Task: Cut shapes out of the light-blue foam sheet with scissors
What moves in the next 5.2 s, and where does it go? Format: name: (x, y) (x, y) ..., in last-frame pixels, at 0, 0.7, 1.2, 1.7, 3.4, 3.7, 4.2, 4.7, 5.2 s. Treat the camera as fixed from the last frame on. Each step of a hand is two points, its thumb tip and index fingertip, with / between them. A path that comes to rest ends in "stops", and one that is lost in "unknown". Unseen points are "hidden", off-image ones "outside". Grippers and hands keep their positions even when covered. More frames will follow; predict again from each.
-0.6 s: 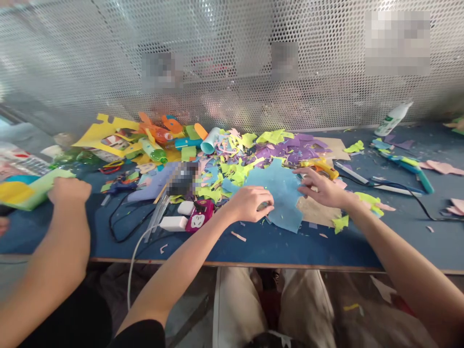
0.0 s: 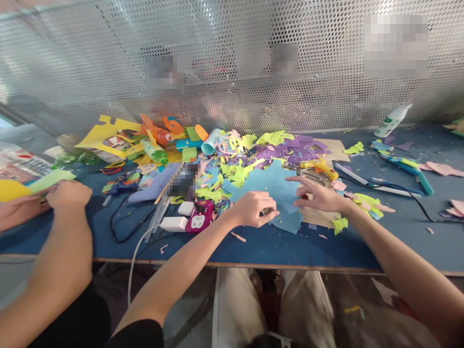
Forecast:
white and blue pen: (351, 174) (351, 174) (351, 174) hidden (348, 173) (335, 163) (277, 194) (291, 179) (308, 181)
left hand: (278, 216)/(272, 218) (279, 215)/(276, 217) (278, 218)/(277, 207) (274, 210)/(287, 216) (276, 215)/(284, 220) (279, 207)/(283, 203) (278, 198)/(271, 208) (274, 191)/(272, 199) (267, 187)/(262, 170)
right hand: (295, 203)/(286, 180) (288, 215)/(278, 186) (287, 218)/(276, 188) (340, 170)/(333, 174) (347, 174)/(343, 167) (332, 159)/(327, 159) (278, 202)/(285, 200) (289, 196)/(284, 171) (308, 198)/(301, 178)

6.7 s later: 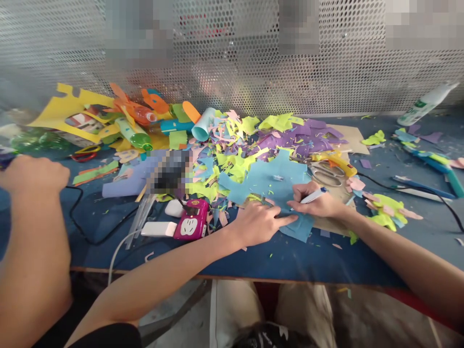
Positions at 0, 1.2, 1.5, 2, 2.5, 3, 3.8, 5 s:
white and blue pen: (311, 197) (315, 196) (313, 197) (328, 194) (323, 201) (323, 201) (324, 194) (297, 198)
left hand: (278, 222)/(296, 217) (278, 224)/(298, 213) (279, 223)/(298, 214) (280, 222)/(297, 213) (284, 235)/(304, 226) (285, 233)/(305, 225) (292, 254)/(298, 230) (298, 257)/(287, 225)
right hand: (289, 205)/(303, 206) (293, 200)/(309, 202) (292, 201)/(308, 203) (303, 195)/(317, 199) (298, 201)/(314, 206) (302, 202)/(318, 207) (298, 197)/(310, 199) (277, 202)/(292, 204)

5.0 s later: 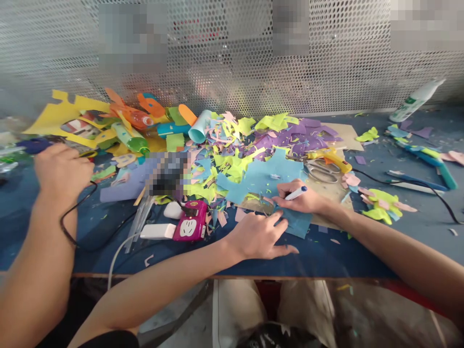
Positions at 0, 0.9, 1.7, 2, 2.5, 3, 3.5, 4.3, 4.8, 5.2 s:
white and blue pen: (294, 195) (302, 186) (291, 197) (291, 196) (290, 197) (290, 194) (315, 200) (293, 207) (294, 207) (310, 214)
left hand: (297, 253)/(285, 223) (297, 255)/(287, 221) (301, 257)/(287, 223) (302, 262)/(289, 224) (304, 265)/(288, 226) (307, 269)/(288, 226) (275, 201)/(271, 197) (271, 207)/(268, 200) (274, 207)/(268, 200) (282, 214)/(277, 199)
right hand: (274, 200)/(289, 201) (283, 190)/(296, 194) (272, 199)/(286, 203) (272, 198)/(286, 203) (270, 202)/(285, 206) (269, 202)/(285, 205) (286, 202)/(301, 207) (273, 212)/(287, 215) (277, 216)/(292, 218) (284, 219)/(298, 221)

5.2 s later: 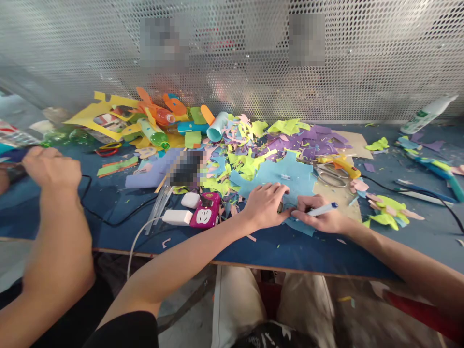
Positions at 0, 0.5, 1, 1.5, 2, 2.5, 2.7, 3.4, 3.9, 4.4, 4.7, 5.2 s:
white and blue pen: (319, 211) (313, 213) (318, 211) (345, 214) (337, 216) (337, 226) (338, 229) (342, 220) (343, 185) (322, 160) stops
clear pen cap: (286, 177) (286, 177) (286, 177) (286, 177) (286, 177) (286, 177) (286, 177) (286, 177) (286, 177) (286, 172) (286, 169) (287, 163)
left hand: (292, 209)/(288, 195) (293, 215)/(287, 198) (293, 214)/(288, 198) (298, 228)/(312, 221) (304, 234)/(313, 218) (302, 232)/(312, 216) (299, 230)/(312, 216) (292, 224)/(311, 217) (279, 187)/(291, 175) (288, 184)/(289, 176) (298, 186)/(293, 181) (288, 169)/(289, 163)
right hand: (294, 214)/(307, 216) (292, 217)/(306, 220) (297, 217)/(312, 221) (324, 206)/(328, 212) (317, 210)/(328, 218) (313, 220)/(324, 226) (313, 222)/(323, 228) (318, 216)/(328, 223) (346, 187)/(332, 178) (316, 161)/(312, 151) (317, 163)/(313, 160) (319, 166)/(315, 162)

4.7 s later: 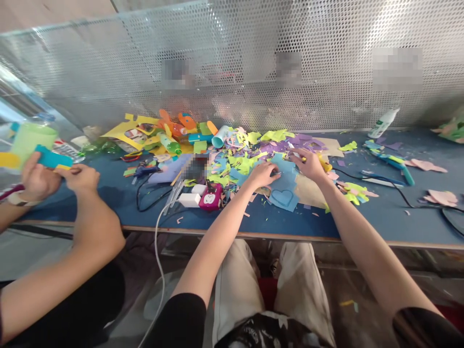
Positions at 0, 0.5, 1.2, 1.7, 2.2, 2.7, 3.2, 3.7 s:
white and blue pen: (298, 156) (296, 157) (288, 162) (286, 163) (283, 166) (286, 169) (305, 159) (331, 156)
left hand: (281, 176)/(278, 173) (271, 161)/(272, 158) (273, 157)/(275, 158) (280, 167)/(281, 164) (287, 170)/(286, 168) (288, 170)/(291, 168) (288, 182)/(285, 178) (284, 201)/(282, 193)
right hand: (293, 157)/(290, 155) (293, 159)/(291, 156) (283, 166)/(285, 172) (284, 167)/(284, 171) (285, 159)/(286, 172) (291, 156)/(290, 170) (304, 151)/(309, 163) (329, 161)/(327, 156)

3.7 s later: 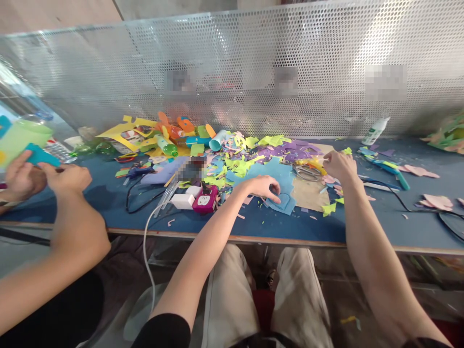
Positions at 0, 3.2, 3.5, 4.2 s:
light-blue foam sheet: (273, 182) (240, 142) (241, 141) (250, 143)
silver metal scissors: (307, 174) (300, 176) (306, 176) (282, 171)
left hand: (281, 204)/(278, 196) (244, 149)/(241, 149) (245, 148)/(241, 147) (260, 152)/(257, 151)
right hand: (326, 164)/(323, 160) (300, 182)/(305, 183) (296, 171)/(305, 178) (273, 170)/(280, 177)

